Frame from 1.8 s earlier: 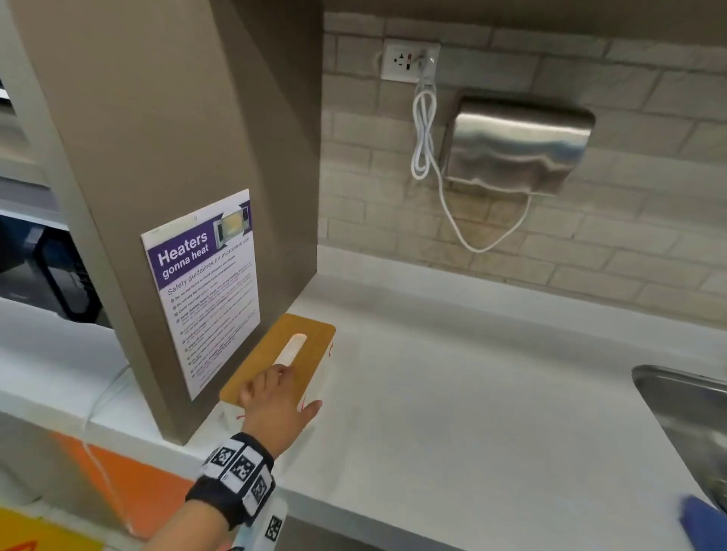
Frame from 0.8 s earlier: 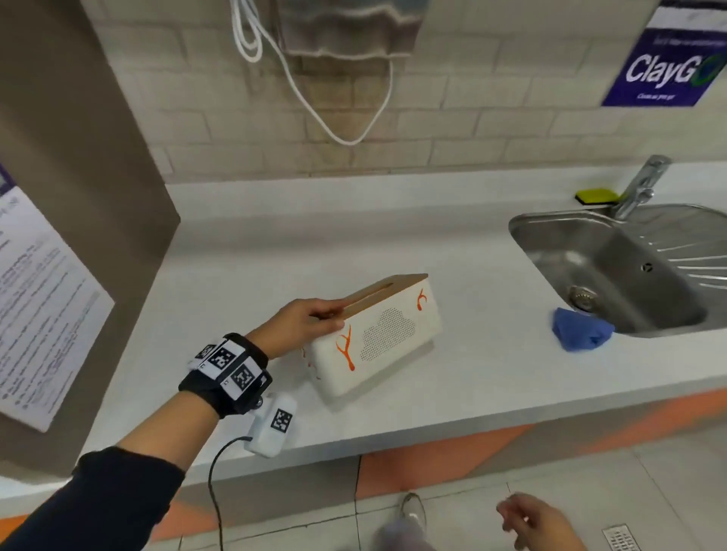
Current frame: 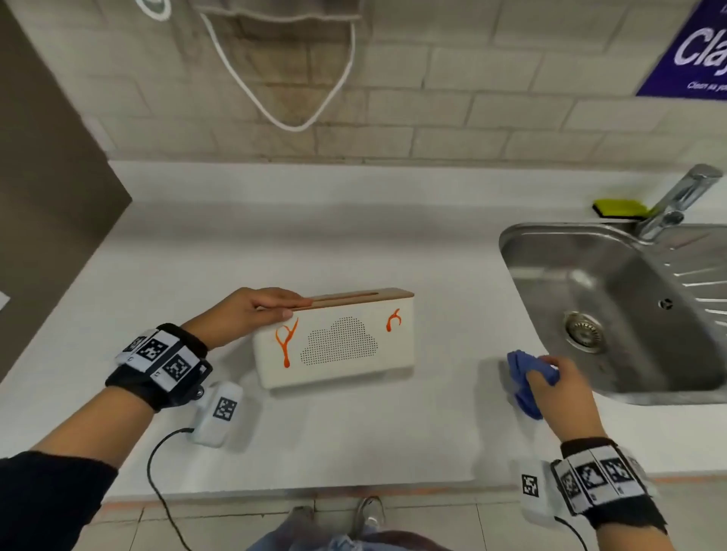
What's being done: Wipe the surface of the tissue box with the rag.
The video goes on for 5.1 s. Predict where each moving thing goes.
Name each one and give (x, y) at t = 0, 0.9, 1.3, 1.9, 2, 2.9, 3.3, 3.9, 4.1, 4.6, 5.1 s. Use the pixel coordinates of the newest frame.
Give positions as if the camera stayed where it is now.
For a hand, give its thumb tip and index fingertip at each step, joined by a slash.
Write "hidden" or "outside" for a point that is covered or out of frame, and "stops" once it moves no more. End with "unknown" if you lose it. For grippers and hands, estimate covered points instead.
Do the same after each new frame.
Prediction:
white tissue box with wooden lid: (336, 337) (330, 329) (323, 326) (322, 315) (319, 315) (295, 319) (280, 308) (275, 303) (273, 301) (264, 297) (268, 294)
blue rag: (528, 378) (410, 328) (363, 323) (287, 327) (284, 343) (427, 342) (421, 333) (413, 345) (432, 318) (406, 354) (399, 347)
left hand: (293, 314)/(313, 303) (292, 300)/(311, 294) (282, 277)/(304, 299) (263, 255)/(308, 286) (265, 258)/(309, 283) (257, 329)/(286, 309) (240, 330)/(255, 281) (340, 359)/(314, 320) (336, 359)/(316, 317) (230, 294)/(238, 269) (231, 270)/(249, 265)
right hand: (532, 373)/(537, 363) (404, 350)/(399, 321) (360, 339)/(358, 300) (286, 349)/(270, 332) (288, 361)/(268, 350) (457, 318)/(441, 309) (426, 326)/(429, 310) (467, 314)/(440, 306) (493, 284)/(472, 265) (427, 318)/(461, 297) (405, 351)/(412, 335)

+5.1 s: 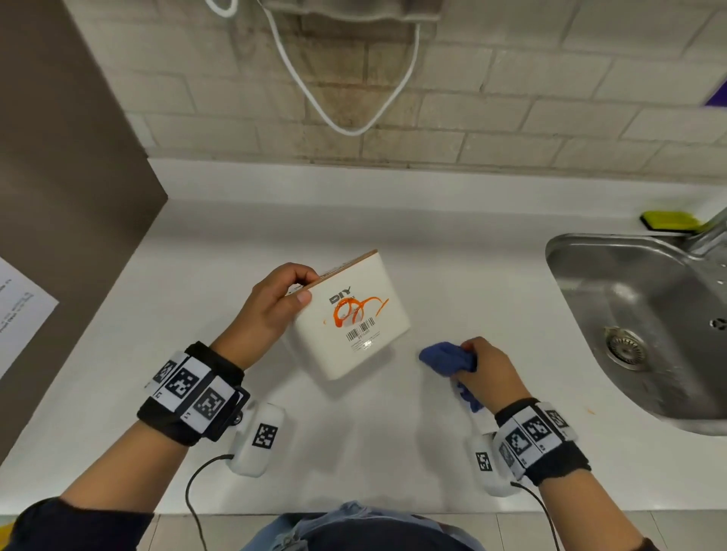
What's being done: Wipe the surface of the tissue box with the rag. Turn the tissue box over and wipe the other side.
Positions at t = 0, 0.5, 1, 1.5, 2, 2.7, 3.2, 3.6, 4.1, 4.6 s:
white tissue box with wooden lid: (344, 315) (319, 304) (317, 293) (325, 292) (332, 305) (352, 334) (304, 310) (299, 312) (343, 336) (337, 322)
blue rag: (451, 364) (351, 261) (324, 284) (405, 338) (367, 291) (490, 318) (432, 369) (429, 371) (446, 303) (343, 317)
left hand: (307, 289)/(323, 283) (291, 268)/(308, 271) (284, 259)/(307, 265) (280, 257)/(303, 265) (293, 268)/(310, 271) (347, 389)/(361, 342) (246, 343)/(282, 331) (312, 355)/(285, 323) (298, 338)/(310, 318) (286, 309)/(306, 296)
right hand: (459, 369)/(464, 352) (363, 261)/(360, 245) (338, 298)/(302, 287) (426, 322)/(399, 329) (398, 291)/(365, 294) (520, 302)/(514, 293) (444, 362)/(423, 356) (431, 379)/(427, 379) (448, 285)/(441, 283) (351, 329)/(328, 320)

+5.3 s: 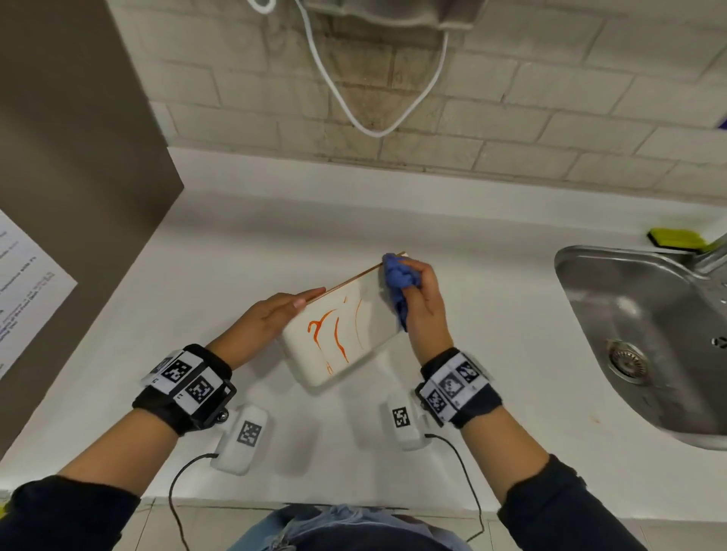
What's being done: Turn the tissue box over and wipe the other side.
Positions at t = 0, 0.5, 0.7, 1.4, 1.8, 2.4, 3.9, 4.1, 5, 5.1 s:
white tissue box with wooden lid: (346, 320) (352, 307) (350, 310) (351, 303) (347, 313) (333, 309) (329, 318) (323, 321) (337, 315) (339, 317)
blue rag: (399, 284) (336, 365) (390, 347) (317, 366) (422, 342) (372, 401) (383, 341) (351, 291) (362, 380) (395, 362)
left hand: (305, 296)/(325, 289) (296, 284)/(325, 284) (296, 287)/(325, 285) (286, 281)/(323, 284) (291, 286)/(321, 283) (270, 284)/(302, 282) (272, 287)/(306, 286) (268, 281)/(307, 285) (281, 290)/(306, 279) (283, 295)/(304, 281)
right hand: (406, 279)/(395, 265) (354, 353)/(327, 362) (394, 325)/(375, 338) (334, 352)/(306, 360) (434, 316)/(419, 313) (399, 363)/(378, 353) (403, 343)/(401, 299) (374, 304)/(362, 265) (363, 376)/(346, 385) (411, 351)/(386, 352)

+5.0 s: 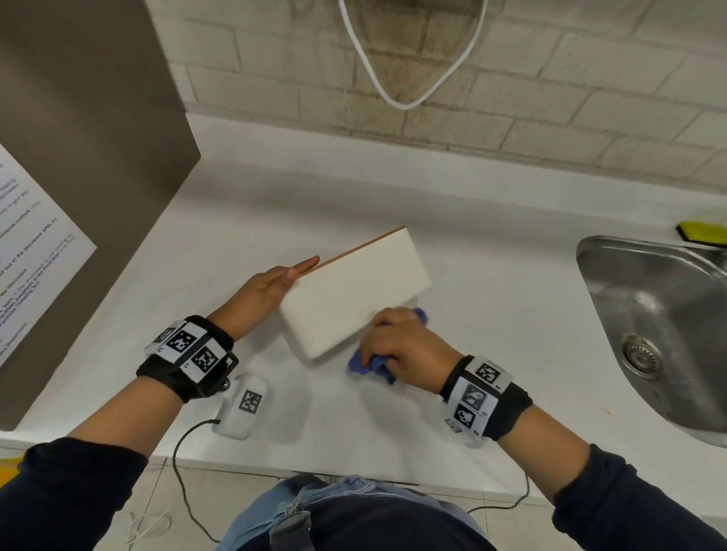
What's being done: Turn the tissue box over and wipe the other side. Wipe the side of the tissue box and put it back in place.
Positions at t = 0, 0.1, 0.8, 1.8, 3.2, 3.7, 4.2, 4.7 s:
white tissue box with wooden lid: (353, 292) (355, 294) (350, 301) (308, 282) (305, 260) (317, 266) (310, 265) (315, 256)
blue rag: (375, 358) (410, 341) (373, 375) (454, 317) (360, 295) (387, 229) (360, 237) (297, 277)
left hand: (299, 263)/(322, 254) (301, 268)/(320, 256) (310, 304)/(317, 254) (387, 332)/(347, 296) (259, 221)/(276, 231) (278, 236)/(293, 243) (282, 233)/(294, 241) (279, 223)/(293, 233)
right hand: (376, 354)/(358, 362) (426, 332)/(400, 331) (394, 357)/(366, 351) (466, 300)/(448, 289) (369, 298)/(343, 308) (408, 218)/(423, 183) (358, 267)/(364, 216) (320, 298)/(289, 277)

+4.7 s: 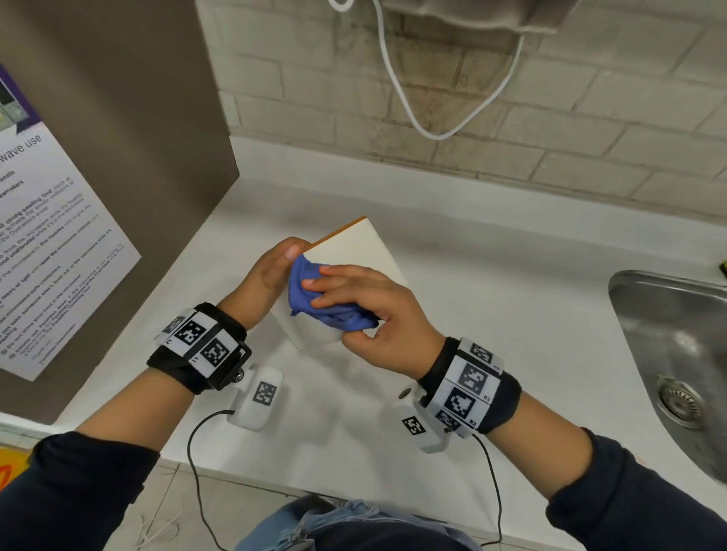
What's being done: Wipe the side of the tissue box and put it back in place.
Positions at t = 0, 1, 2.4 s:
white tissue box with wooden lid: (344, 278) (357, 303) (337, 309)
blue rag: (327, 299) (419, 276) (435, 348)
left hand: (312, 245)/(325, 255) (319, 263)/(332, 271) (342, 363)/(319, 299)
right hand: (347, 320)/(320, 299) (442, 293)/(426, 253) (434, 344)/(427, 326)

